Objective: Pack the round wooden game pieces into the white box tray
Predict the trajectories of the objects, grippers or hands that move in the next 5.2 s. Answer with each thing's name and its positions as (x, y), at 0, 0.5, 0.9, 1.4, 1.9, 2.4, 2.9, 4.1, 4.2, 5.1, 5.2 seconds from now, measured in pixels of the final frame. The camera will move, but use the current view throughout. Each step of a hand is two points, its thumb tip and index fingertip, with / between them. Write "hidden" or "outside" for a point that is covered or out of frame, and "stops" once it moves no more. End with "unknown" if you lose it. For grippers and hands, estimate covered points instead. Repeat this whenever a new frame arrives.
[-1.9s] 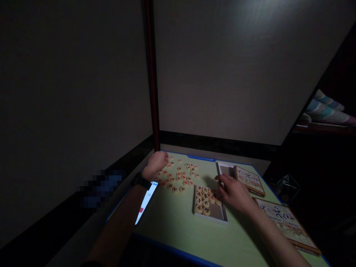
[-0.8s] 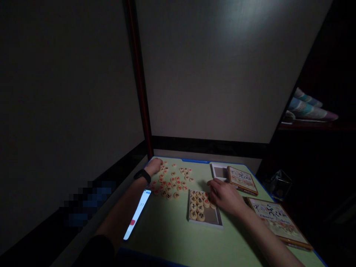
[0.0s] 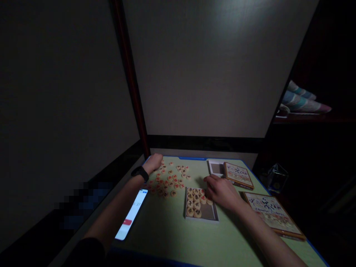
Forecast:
round wooden chess piece: hidden hidden hidden hidden hidden hidden hidden (193, 162) (197, 166) (193, 172) (193, 171)
right hand: (210, 186)/(206, 185) (209, 187)/(205, 185) (209, 187)/(206, 186) (209, 188)/(206, 187) (209, 187)/(205, 185) (210, 187)/(207, 187) (210, 187)/(207, 187) (208, 180)/(203, 170) (207, 180)/(203, 168) (208, 176)/(205, 170) (209, 175)/(205, 170)

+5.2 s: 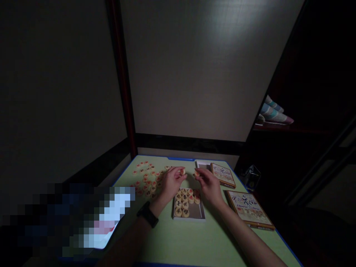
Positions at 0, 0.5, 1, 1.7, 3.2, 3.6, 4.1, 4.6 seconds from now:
round wooden chess piece: (182, 171) (183, 174) (187, 176) (162, 167) hidden hidden hidden hidden
round wooden chess piece: (197, 174) (202, 173) (192, 177) (186, 170) (181, 170) (181, 170) hidden hidden
left hand: (184, 175)/(185, 169) (183, 176)/(185, 172) (190, 177)/(188, 174) (166, 165)/(164, 163) (169, 167)/(168, 165) (170, 168)/(169, 165) (175, 172)/(173, 178) (192, 188)/(192, 192)
right hand: (197, 175)/(194, 170) (199, 172)/(198, 169) (193, 180)/(190, 174) (186, 171)/(184, 171) (184, 172)/(181, 172) (185, 172)/(181, 171) (181, 172)/(180, 171) (179, 170)/(178, 172)

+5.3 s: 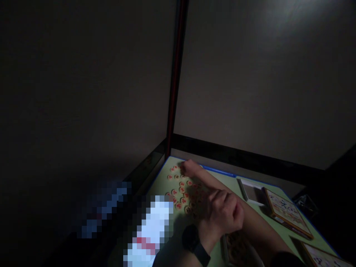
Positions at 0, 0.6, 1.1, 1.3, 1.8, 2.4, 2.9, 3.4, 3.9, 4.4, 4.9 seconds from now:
round wooden chess piece: hidden hidden hidden hidden (227, 189) (244, 207) (245, 209) hidden hidden hidden hidden
round wooden chess piece: hidden hidden (174, 167) (174, 166) (234, 190) (265, 213) (249, 208) (230, 180) (192, 172) (194, 173) (195, 175)
left hand: (233, 201)/(237, 208) (229, 195)/(232, 204) (231, 197)/(233, 205) (229, 196)/(232, 204) (224, 182)/(227, 183) (247, 208)/(245, 203) (250, 209)/(240, 201) (230, 190)/(226, 191) (245, 212)/(246, 216) (248, 213)/(246, 216) (251, 217)/(249, 219)
right hand: (183, 172)/(182, 172) (176, 166)/(175, 168) (176, 168)/(174, 170) (178, 168)/(175, 168) (234, 191)/(229, 186) (264, 213)/(259, 207) (252, 212)/(245, 204) (226, 184)/(224, 179) (192, 180)/(190, 178) (197, 176)/(191, 176) (197, 178)/(192, 179)

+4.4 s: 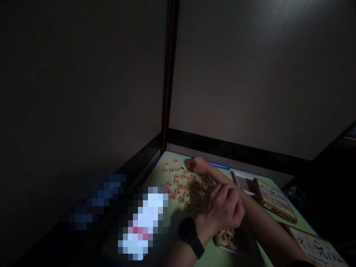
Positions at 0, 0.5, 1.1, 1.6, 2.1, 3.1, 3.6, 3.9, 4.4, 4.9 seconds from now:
round wooden chess piece: hidden hidden hidden hidden hidden hidden hidden hidden (174, 174) (186, 168)
left hand: (238, 200)/(236, 202) (241, 203)/(239, 205) (238, 205)/(236, 210) (228, 201)/(231, 204) (254, 230)/(250, 225) (255, 229)/(250, 223) (259, 233)/(260, 217) unknown
right hand: (192, 169)/(187, 169) (192, 171)/(188, 172) (198, 167)/(193, 170) (206, 167)/(201, 170) unknown

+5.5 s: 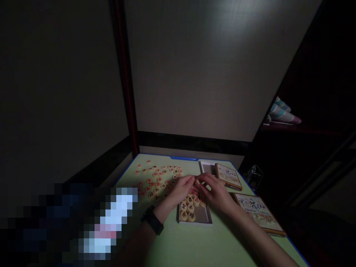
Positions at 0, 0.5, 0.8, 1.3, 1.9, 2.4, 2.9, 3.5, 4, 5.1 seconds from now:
round wooden chess piece: hidden (194, 181) (195, 180) hidden hidden (191, 179) (191, 179) (193, 180) (200, 185) (198, 209)
round wooden chess piece: (197, 182) (203, 180) (200, 181) hidden hidden (199, 209) (199, 212) (197, 211) (197, 211) hidden
left hand: (198, 177)/(198, 183) (196, 177)/(195, 177) (198, 178)/(195, 178) (201, 182)/(197, 180) (201, 184)/(197, 181) (196, 177)/(191, 177) (196, 177)/(191, 177) (198, 178)/(193, 178) (203, 188)/(200, 180) (190, 178)/(191, 177)
right hand: (199, 184)/(195, 182) (203, 182)/(199, 178) (200, 182)/(197, 179) (198, 187)/(197, 183) (199, 188)/(194, 182) (202, 216)/(199, 213) (203, 218)/(196, 213) (203, 214)/(197, 210) (198, 191)/(197, 186) (203, 212)/(198, 206)

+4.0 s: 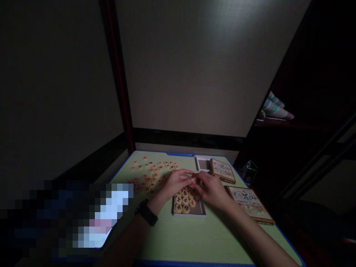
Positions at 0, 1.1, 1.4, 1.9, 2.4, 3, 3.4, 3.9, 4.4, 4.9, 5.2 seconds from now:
round wooden chess piece: (194, 179) (192, 201) stops
left hand: (197, 181)/(195, 175) (184, 172)/(186, 171) (185, 173)/(187, 172) (184, 173)/(186, 172) (185, 174)/(187, 173) (186, 173)/(187, 173) (182, 172)/(184, 172) (151, 167)/(156, 168) (139, 177)/(147, 174) (143, 174)/(150, 173) (147, 173)/(153, 173)
right hand: (193, 184)/(192, 180) (197, 205)/(193, 199) (197, 206)/(193, 200) (203, 205)/(198, 202) (202, 204)/(197, 202) (203, 204)/(198, 204) (204, 205)/(199, 206) (199, 180)/(200, 182) (200, 177)/(201, 178) stops

